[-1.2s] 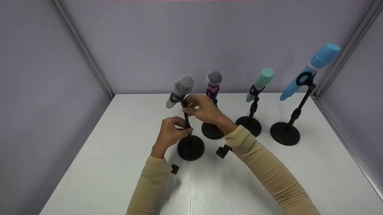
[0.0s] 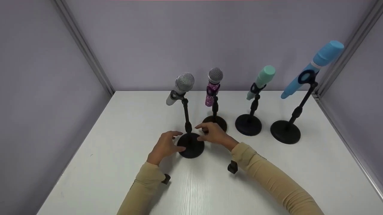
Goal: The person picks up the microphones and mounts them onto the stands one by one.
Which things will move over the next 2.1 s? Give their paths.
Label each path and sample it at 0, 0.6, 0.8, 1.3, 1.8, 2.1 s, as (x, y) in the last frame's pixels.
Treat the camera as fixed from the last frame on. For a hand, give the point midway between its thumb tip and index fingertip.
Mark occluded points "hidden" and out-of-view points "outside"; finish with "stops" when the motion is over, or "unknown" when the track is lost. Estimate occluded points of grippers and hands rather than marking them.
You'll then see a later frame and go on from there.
black stand with gray microphone: (187, 118) (187, 117) (187, 117) (184, 116) (178, 112) (176, 110)
left hand: (183, 142) (185, 144) (185, 144) (181, 143) (177, 138) (174, 136)
right hand: (196, 134) (194, 141) (194, 142) (191, 140) (188, 136) (185, 133)

